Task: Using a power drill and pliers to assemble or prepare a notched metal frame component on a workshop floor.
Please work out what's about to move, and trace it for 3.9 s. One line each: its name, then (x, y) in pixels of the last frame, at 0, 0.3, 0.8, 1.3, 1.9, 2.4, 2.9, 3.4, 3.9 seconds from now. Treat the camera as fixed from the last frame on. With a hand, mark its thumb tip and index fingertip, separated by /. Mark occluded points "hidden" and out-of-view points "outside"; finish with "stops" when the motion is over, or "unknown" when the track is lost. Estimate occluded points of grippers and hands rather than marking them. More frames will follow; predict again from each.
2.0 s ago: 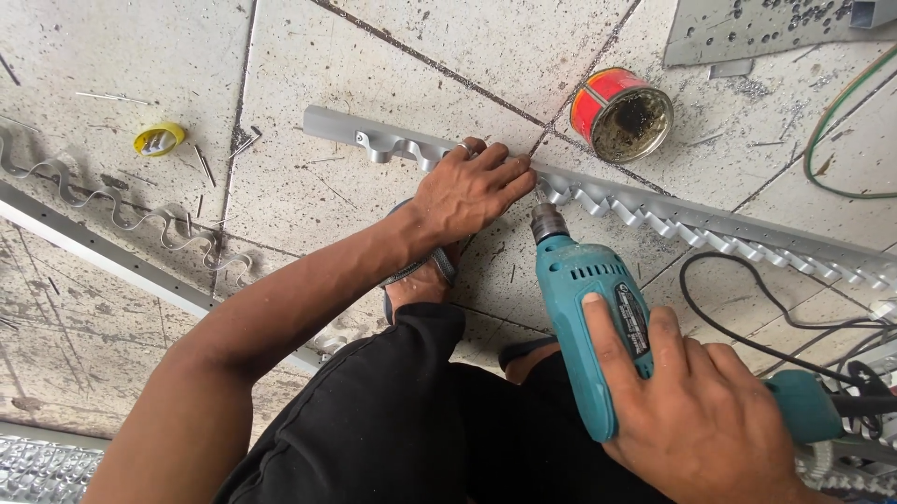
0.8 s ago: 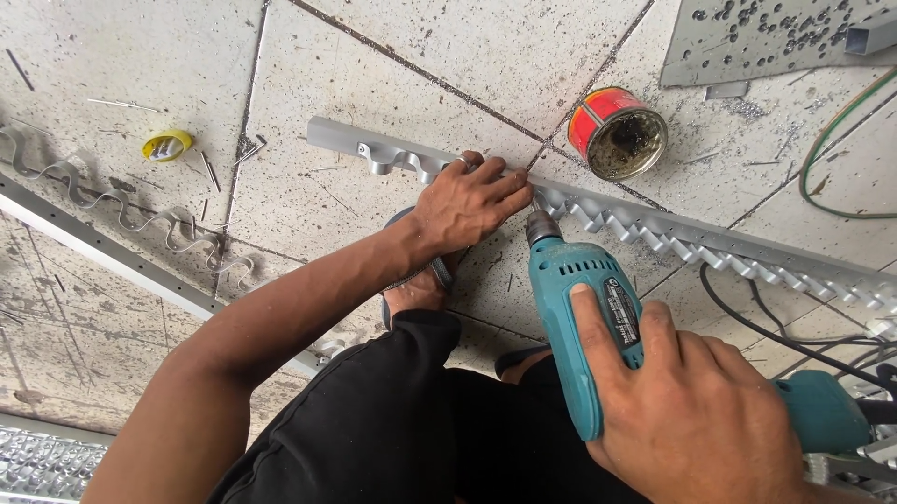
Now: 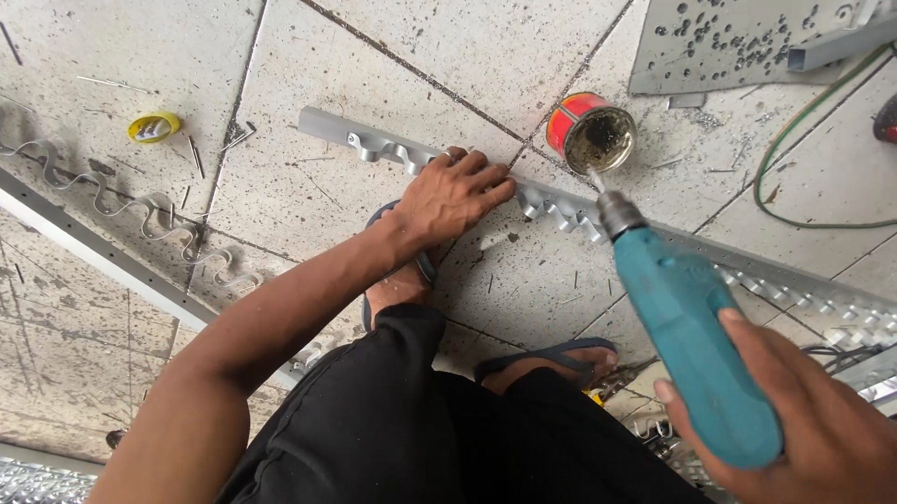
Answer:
teal power drill: (687, 329) (684, 302) (681, 343) (559, 344) (535, 303) (533, 301) (512, 301) (511, 291) (563, 378)
left hand: (490, 198)/(507, 184) (484, 193)/(507, 178) (458, 201)/(472, 154) (454, 181)/(460, 178) (450, 175)/(455, 180) (453, 180)/(462, 174) (453, 188)/(459, 176) (449, 188)/(462, 177) (445, 182)/(459, 175)
right hand: (661, 388)/(727, 316) (657, 347)/(725, 297) (654, 396)/(688, 380) (553, 390)/(584, 330) (530, 356)/(551, 282) (527, 353)/(549, 279) (529, 363)/(504, 278) (496, 335)/(501, 264) (543, 437)/(576, 345)

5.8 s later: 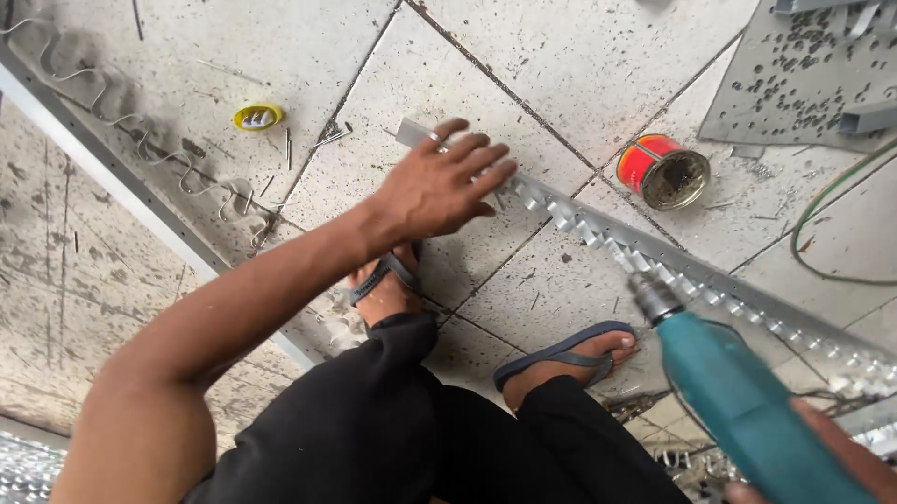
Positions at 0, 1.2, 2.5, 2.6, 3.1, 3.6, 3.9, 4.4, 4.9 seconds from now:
teal power drill: hidden (571, 301) (558, 296) (560, 296) (557, 292) (601, 338) (759, 368) (789, 339) (773, 332)
left hand: (493, 214)/(511, 163) (491, 186)/(503, 178) (486, 183)/(498, 179) (485, 182)/(498, 179) (487, 188)/(501, 180) (484, 181)/(503, 179) (488, 178)/(507, 181) (495, 181)/(512, 182) (472, 187)/(489, 147)

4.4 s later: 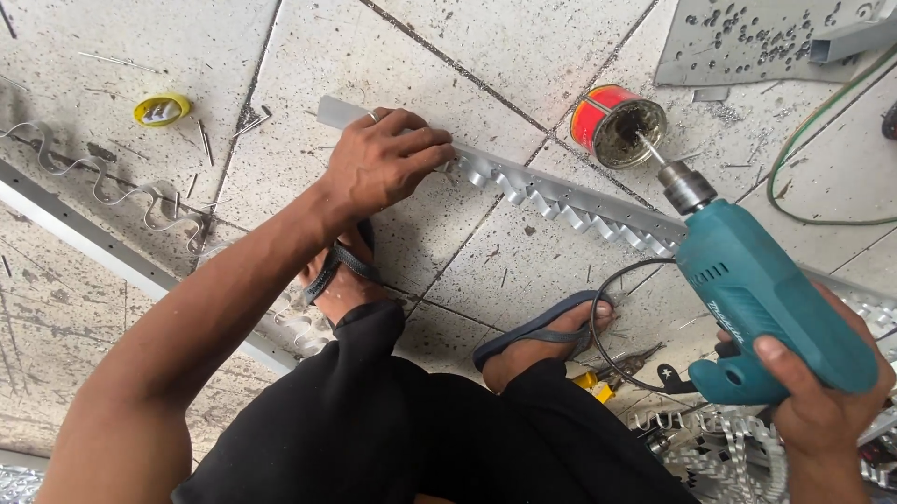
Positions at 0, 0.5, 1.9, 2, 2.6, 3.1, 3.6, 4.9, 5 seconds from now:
teal power drill: (764, 294) (747, 289) (467, 262) (467, 260) (425, 249) (408, 248) (385, 251) (534, 325) (630, 359)
left hand: (437, 153)/(455, 152) (412, 162)/(423, 115) (377, 137)/(388, 131) (375, 136)/(388, 131) (373, 137)/(388, 134) (374, 137)/(390, 134) (376, 140)/(390, 135) stops
right hand: (760, 335)/(800, 282) (754, 330)/(788, 277) (466, 311)/(483, 232) (466, 307)/(484, 229) (425, 307)/(425, 215) (400, 303)/(404, 210) (412, 282)/(370, 225) (521, 423)/(550, 276) (633, 465)/(664, 337)

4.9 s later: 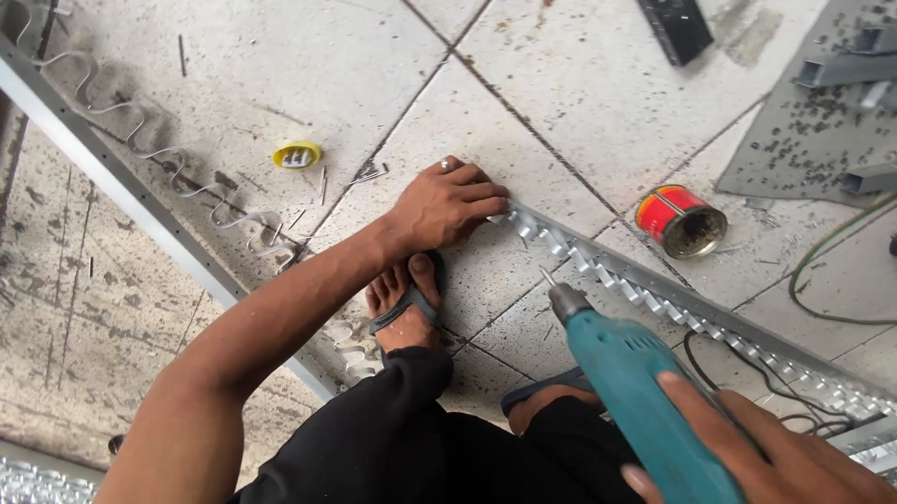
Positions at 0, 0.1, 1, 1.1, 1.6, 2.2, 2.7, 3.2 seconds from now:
teal power drill: (642, 399) (689, 429) (713, 481) (702, 454) (718, 427) (722, 421) (711, 415) (692, 393)
aluminium rail with wavy strip attached: (645, 287) (645, 287) (714, 329) (713, 318) (656, 275) (663, 224) (894, 105) outside
left hand: (491, 210)/(508, 206) (496, 212)/(509, 212) (595, 287)/(641, 263) (599, 264)/(624, 255) (508, 217)/(531, 211) (372, 199)/(409, 179) (677, 136)/(702, 105) outside
right hand: (624, 486)/(661, 359) outside/(724, 414) outside/(763, 491) outside/(747, 463) (759, 491)/(755, 442) (756, 482)/(754, 434) (763, 482)/(734, 438) (750, 469)/(713, 432)

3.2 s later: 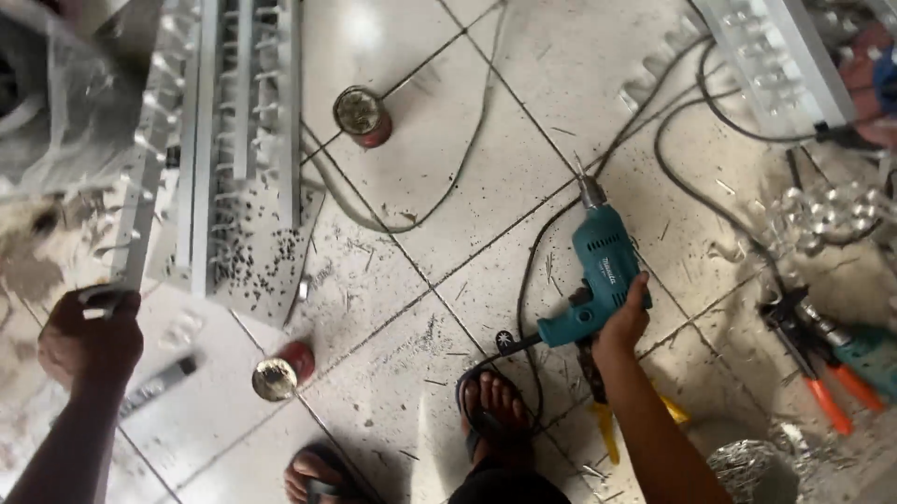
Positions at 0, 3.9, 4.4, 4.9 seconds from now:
aluminium rail with wavy strip attached: (147, 154) hidden (322, 101) (322, 101)
plain aluminium bar: hidden outside outside (822, 314)
right hand: (647, 278)/(623, 283) outside (839, 365)/(875, 363) (605, 430)/(618, 409)

